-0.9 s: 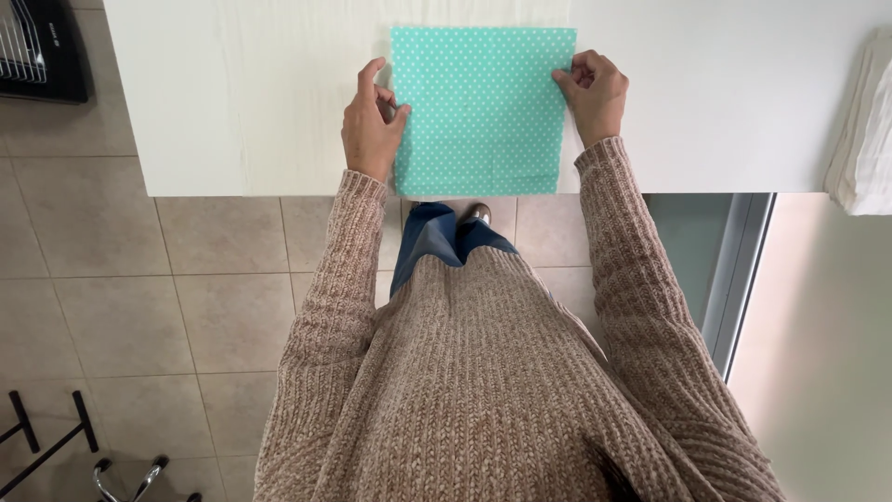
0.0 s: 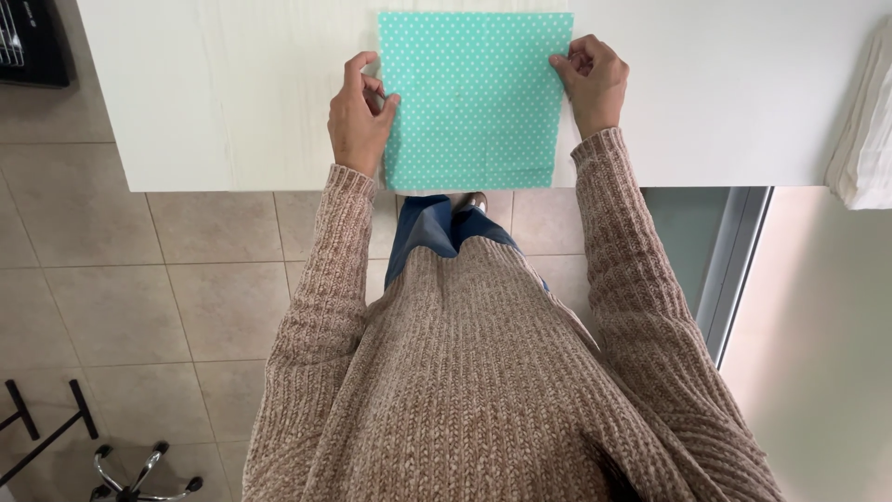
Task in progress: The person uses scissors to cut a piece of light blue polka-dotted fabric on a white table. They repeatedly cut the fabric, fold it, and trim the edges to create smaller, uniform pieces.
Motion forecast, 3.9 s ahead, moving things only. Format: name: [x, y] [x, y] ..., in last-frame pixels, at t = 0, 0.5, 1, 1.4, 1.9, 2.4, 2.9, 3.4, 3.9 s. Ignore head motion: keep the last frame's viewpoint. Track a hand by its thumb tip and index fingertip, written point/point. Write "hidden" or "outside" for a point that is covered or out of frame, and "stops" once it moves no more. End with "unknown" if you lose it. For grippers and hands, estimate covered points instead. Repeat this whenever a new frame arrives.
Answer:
light blue polka-dotted fabric square: [472, 102] [477, 111] [482, 125] [483, 127] [483, 120] [479, 121] [479, 120] [482, 118] [484, 129]
left hand: [395, 102]/[375, 55] [474, 91]/[464, 41] [391, 69]/[387, 32] [409, 63]/[406, 56] [406, 84]/[400, 77] [399, 82]/[389, 82] [395, 84]/[385, 82] [400, 81]/[392, 77] [429, 124]/[418, 90]
right hand: [552, 58]/[565, 57] [460, 97]/[477, 41] [568, 60]/[586, 24] [569, 58]/[575, 36] [564, 55]/[576, 49] [567, 47]/[582, 44] [566, 46]/[580, 43] [568, 44]/[576, 42] [533, 127]/[573, 55]

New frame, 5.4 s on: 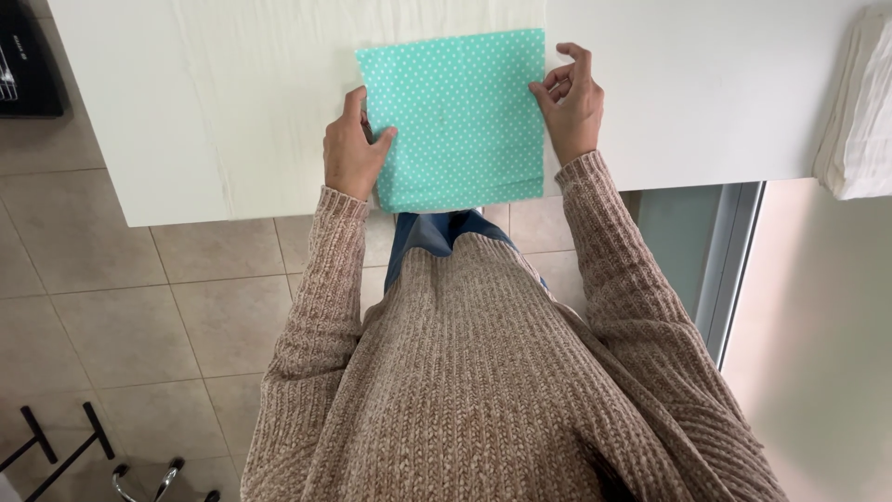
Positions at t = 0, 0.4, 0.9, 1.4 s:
left hand: [391, 135]/[368, 91] [391, 125]/[365, 87] [379, 113]/[358, 76] [270, 44]/outside
right hand: [533, 86]/[559, 46] [495, 87]/[510, 46] [452, 107]/[463, 54] outside

